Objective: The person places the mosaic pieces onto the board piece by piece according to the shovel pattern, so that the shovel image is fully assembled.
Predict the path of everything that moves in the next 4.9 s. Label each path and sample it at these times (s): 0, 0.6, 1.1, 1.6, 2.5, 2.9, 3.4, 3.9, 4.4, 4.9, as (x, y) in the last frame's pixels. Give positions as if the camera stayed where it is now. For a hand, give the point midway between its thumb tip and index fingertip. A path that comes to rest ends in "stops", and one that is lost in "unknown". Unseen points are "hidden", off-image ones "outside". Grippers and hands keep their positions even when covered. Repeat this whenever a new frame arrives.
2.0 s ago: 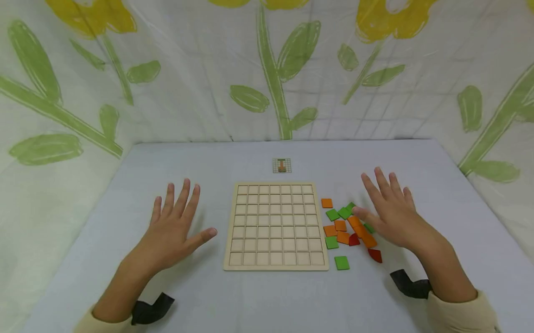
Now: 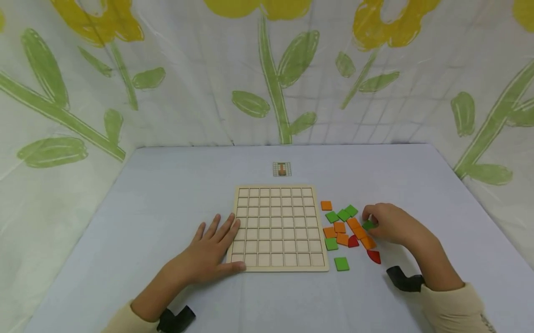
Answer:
green square tile: (368, 226) (368, 224) (366, 219) (358, 215) (341, 211) (332, 211) (329, 212) (318, 206) (311, 205) (303, 203)
right hand: (363, 230) (362, 229) (362, 222) (352, 217) (335, 213) (327, 213) (324, 213) (313, 209) (307, 206) (299, 205)

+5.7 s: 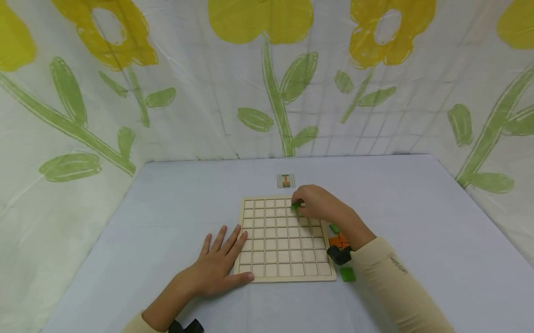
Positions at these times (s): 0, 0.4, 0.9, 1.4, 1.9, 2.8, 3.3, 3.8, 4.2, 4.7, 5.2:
green square tile: (296, 206) (291, 205) (283, 204) (275, 203) (271, 205) stops
right hand: (291, 210) (287, 208) (279, 207) (272, 206) (270, 207) (271, 205) (267, 217) (290, 238) (316, 236) (335, 229) (331, 231)

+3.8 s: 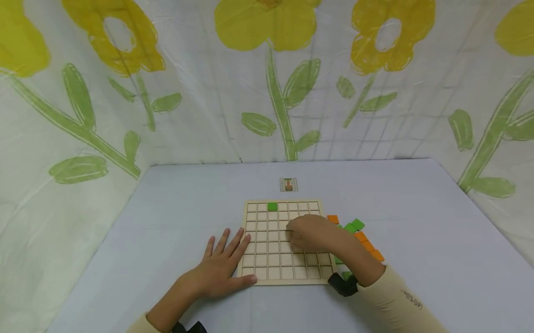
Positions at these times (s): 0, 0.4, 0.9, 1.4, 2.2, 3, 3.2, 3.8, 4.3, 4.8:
green square tile: (338, 230) (338, 230) (338, 230) (339, 229) (339, 229) (335, 227) (332, 226) (326, 220) (321, 215) (313, 211)
right hand: (293, 241) (319, 238) (337, 232) (334, 233) (334, 234) (331, 231) (329, 230) (323, 224) (317, 219) (310, 215)

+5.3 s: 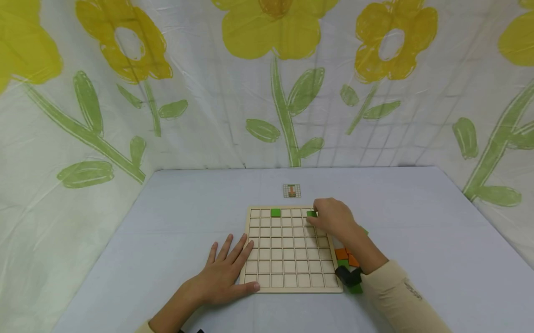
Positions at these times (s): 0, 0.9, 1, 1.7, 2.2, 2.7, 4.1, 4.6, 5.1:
green square tile: (312, 215) (298, 212) (296, 212) (288, 212) stops
right hand: (309, 218) (295, 218) (294, 218) (285, 218) (283, 218) (283, 218) (336, 251) (346, 269) (348, 272)

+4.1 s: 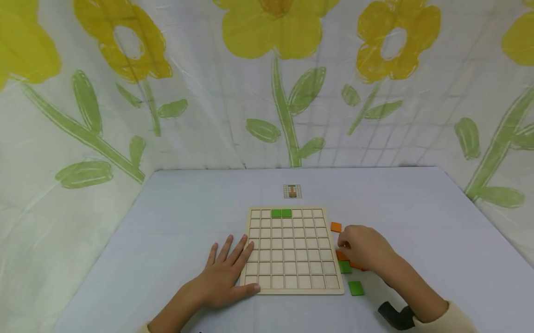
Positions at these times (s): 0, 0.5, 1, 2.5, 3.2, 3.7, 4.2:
green square tile: (345, 267) (345, 267) (345, 266) (336, 250) (327, 240) (321, 235) (320, 233)
right hand: (337, 252) (347, 271) (349, 273) (337, 252) (329, 242) (323, 236) (321, 234)

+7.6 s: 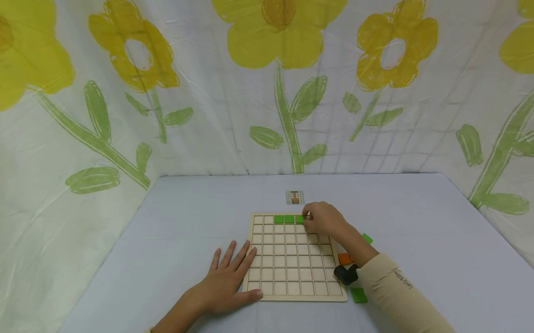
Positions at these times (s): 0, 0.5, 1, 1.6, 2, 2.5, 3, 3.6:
right hand: (300, 220) (300, 220) (301, 224) (326, 228) (342, 237) stops

